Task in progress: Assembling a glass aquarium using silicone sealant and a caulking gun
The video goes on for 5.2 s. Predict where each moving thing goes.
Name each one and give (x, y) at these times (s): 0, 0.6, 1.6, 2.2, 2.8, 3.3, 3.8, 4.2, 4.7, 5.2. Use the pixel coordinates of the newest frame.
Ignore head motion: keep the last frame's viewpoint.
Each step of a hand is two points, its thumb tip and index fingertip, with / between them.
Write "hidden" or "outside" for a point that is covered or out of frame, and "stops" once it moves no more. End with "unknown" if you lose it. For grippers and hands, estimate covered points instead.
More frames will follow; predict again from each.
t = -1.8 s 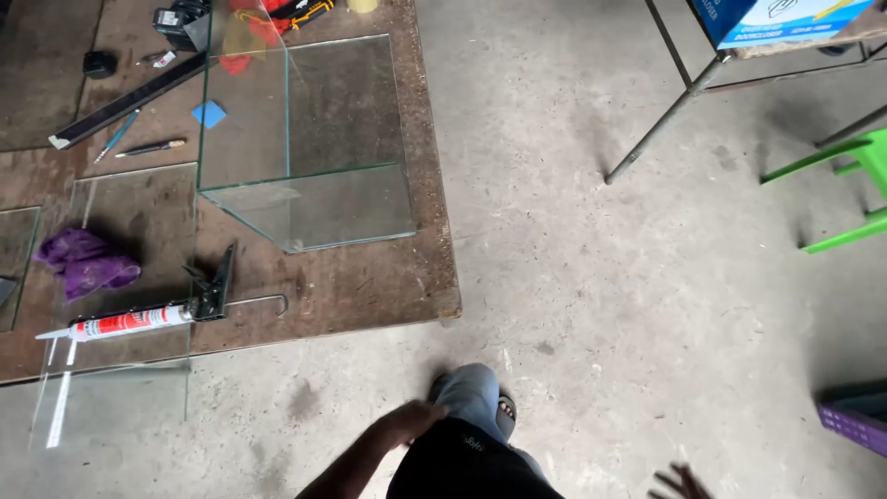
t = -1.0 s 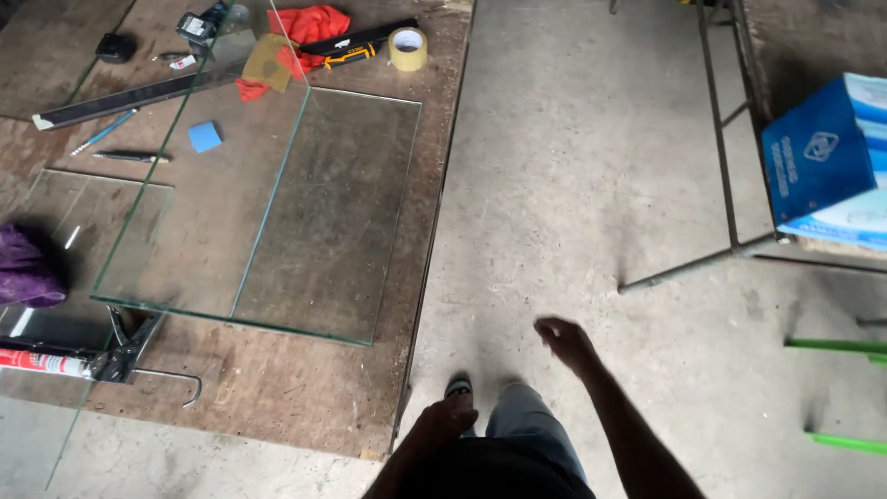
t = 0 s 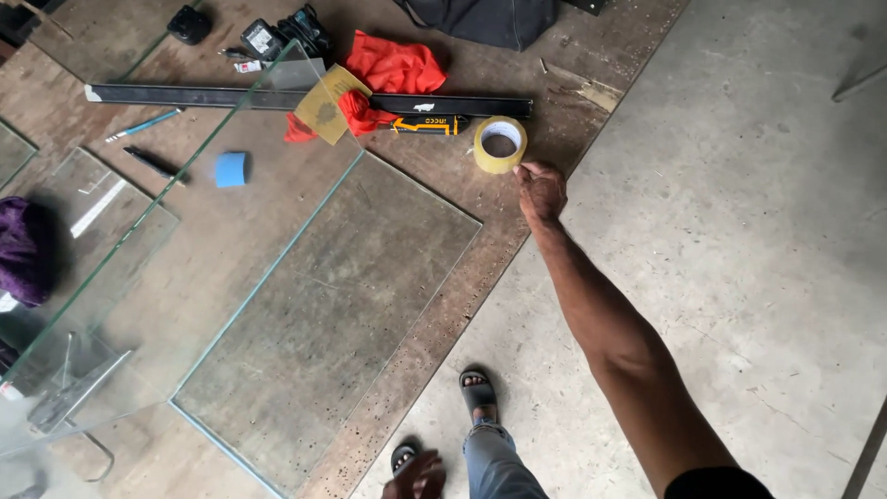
roll of yellowish packing tape: (499, 144) (545, 175) (715, 327) outside outside hidden hidden hidden hidden hidden
right hand: (511, 166)/(517, 161) (570, 182)/(567, 178) (702, 370)/(699, 366) outside outside outside (677, 373)/(676, 393) outside outside outside

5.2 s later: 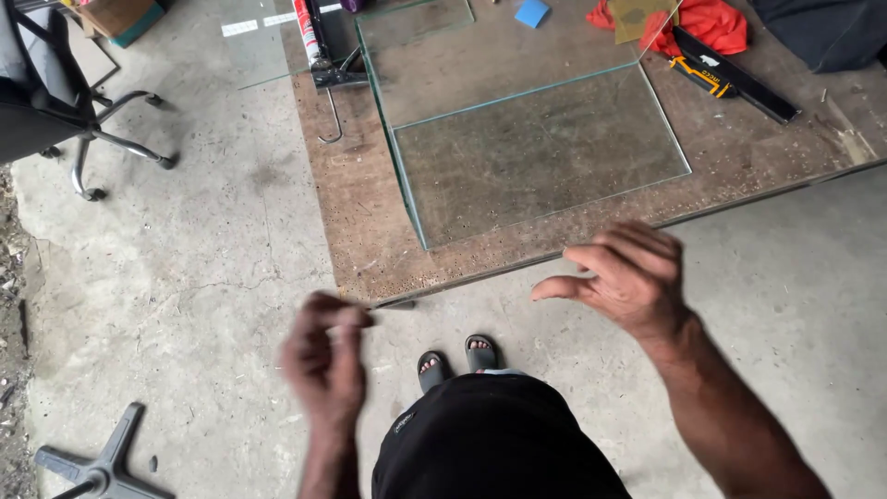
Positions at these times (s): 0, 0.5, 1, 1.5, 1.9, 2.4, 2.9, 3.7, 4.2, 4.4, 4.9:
left hand: (365, 319)/(371, 328) (300, 393)/(290, 383) (271, 374)/(301, 389) (305, 332)/(311, 338) (327, 332)/(302, 332) (345, 286)/(334, 268) (413, 242)/(388, 227) (437, 258)/(408, 234) (432, 250)/(409, 237) (430, 244)/(410, 235) (428, 243)/(412, 231)
right hand: (526, 306)/(572, 267) (515, 358)/(528, 340) (522, 333)/(530, 319) (534, 328)/(538, 304) (527, 283)/(527, 270) (482, 199)/(479, 185) (448, 162)/(437, 143) (424, 147)/(407, 133) (425, 147)/(409, 132) (432, 144)/(418, 133) (409, 136)/(395, 128)

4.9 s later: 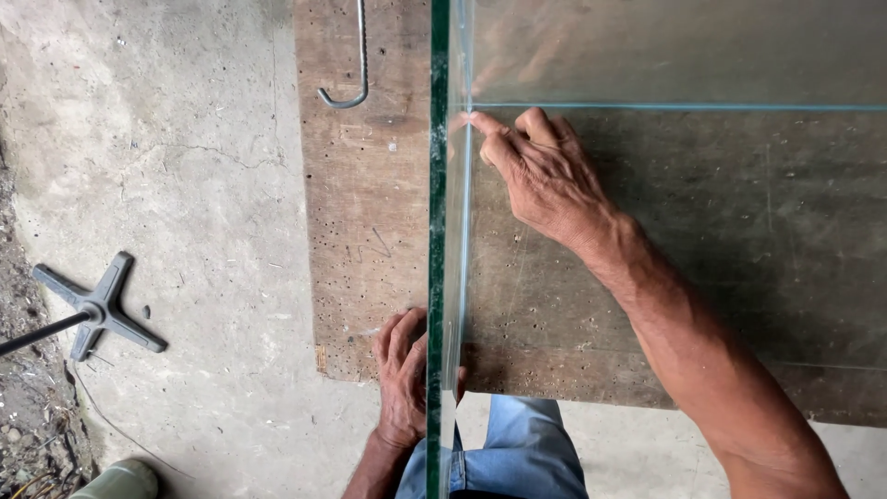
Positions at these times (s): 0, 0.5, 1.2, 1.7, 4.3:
left hand: (463, 368)/(444, 329) (463, 370)/(443, 325) (455, 371)/(443, 326) (406, 386)/(404, 340) unknown
right hand: (494, 154)/(473, 128) (493, 161)/(477, 144) (516, 159)/(490, 124) (508, 211)/(527, 193) (580, 379)/(588, 366)

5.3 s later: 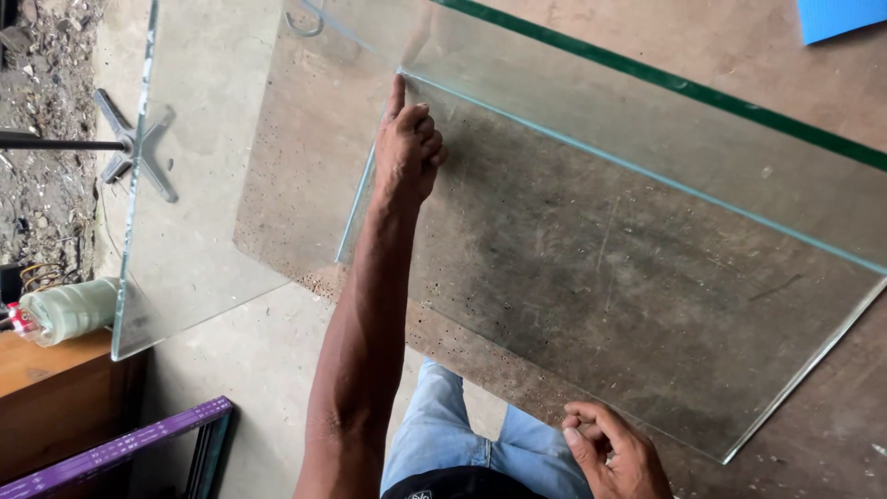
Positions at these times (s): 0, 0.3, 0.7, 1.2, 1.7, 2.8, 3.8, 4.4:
left hand: (422, 108)/(400, 78) (424, 106)/(400, 74) (444, 110)/(419, 80) (612, 359)/(643, 366) (334, 383)/(337, 385) (389, 266)/(395, 235) (514, 159)/(455, 123) outside/(454, 458)
right hand: (569, 431)/(566, 412) (570, 433)/(566, 411) (568, 437)/(562, 415) (559, 448)/(559, 427) (527, 412)/(532, 388) (479, 383)/(477, 360) (594, 449)/(591, 425) (504, 448)/(509, 427)

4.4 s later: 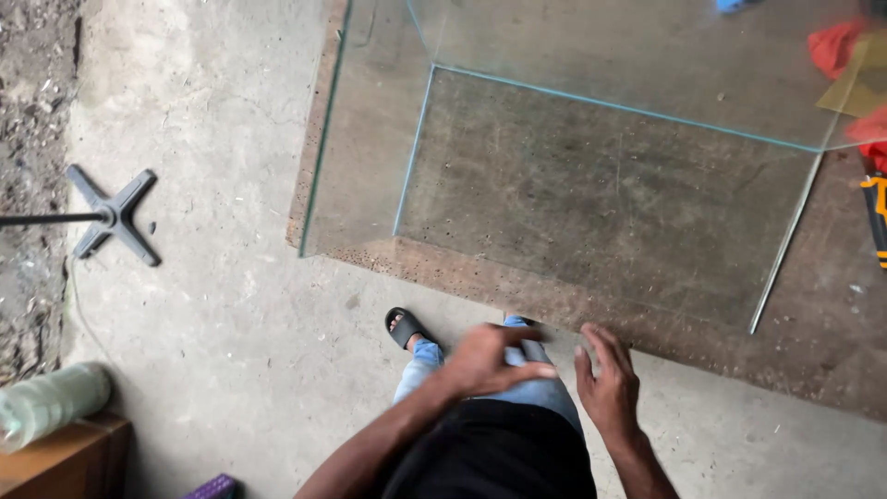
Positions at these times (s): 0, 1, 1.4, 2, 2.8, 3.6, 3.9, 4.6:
left hand: (549, 380)/(551, 351) (315, 268)/(303, 211) (266, 242)/(279, 199) (155, 131)/(210, 137) (415, 103)/(420, 55) (392, 158)/(394, 122) (377, 195)/(383, 156) (367, 181)/(371, 145)
right hand: (578, 358)/(578, 339) (320, 292)/(322, 262) (270, 241)/(283, 208) (248, 201)/(256, 186) (292, 357)/(308, 346) (307, 384)/(321, 371) stops

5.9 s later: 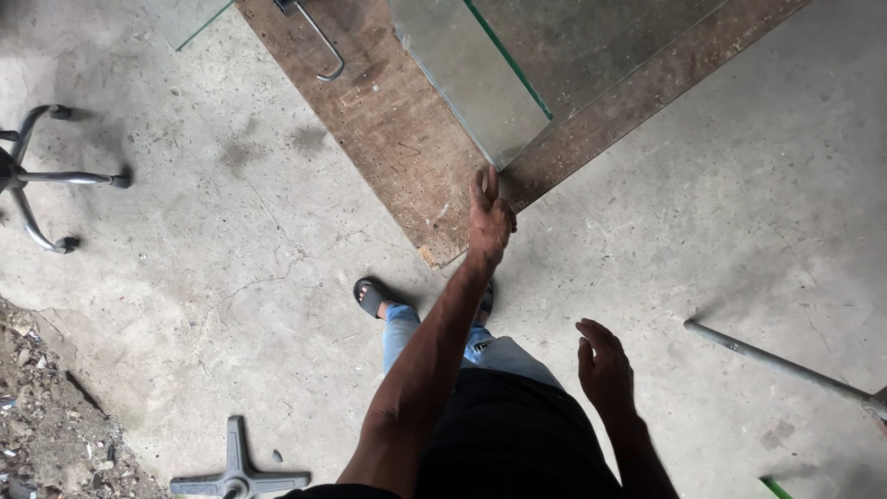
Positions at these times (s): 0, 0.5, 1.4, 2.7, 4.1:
left hand: (501, 202)/(480, 169) (523, 208)/(492, 171) (410, 296)/(388, 272) (167, 174)/(210, 175) outside
right hand: (584, 343)/(578, 324) (583, 341)/(579, 326) (470, 271)/(476, 234) (152, 227)/(134, 197) outside

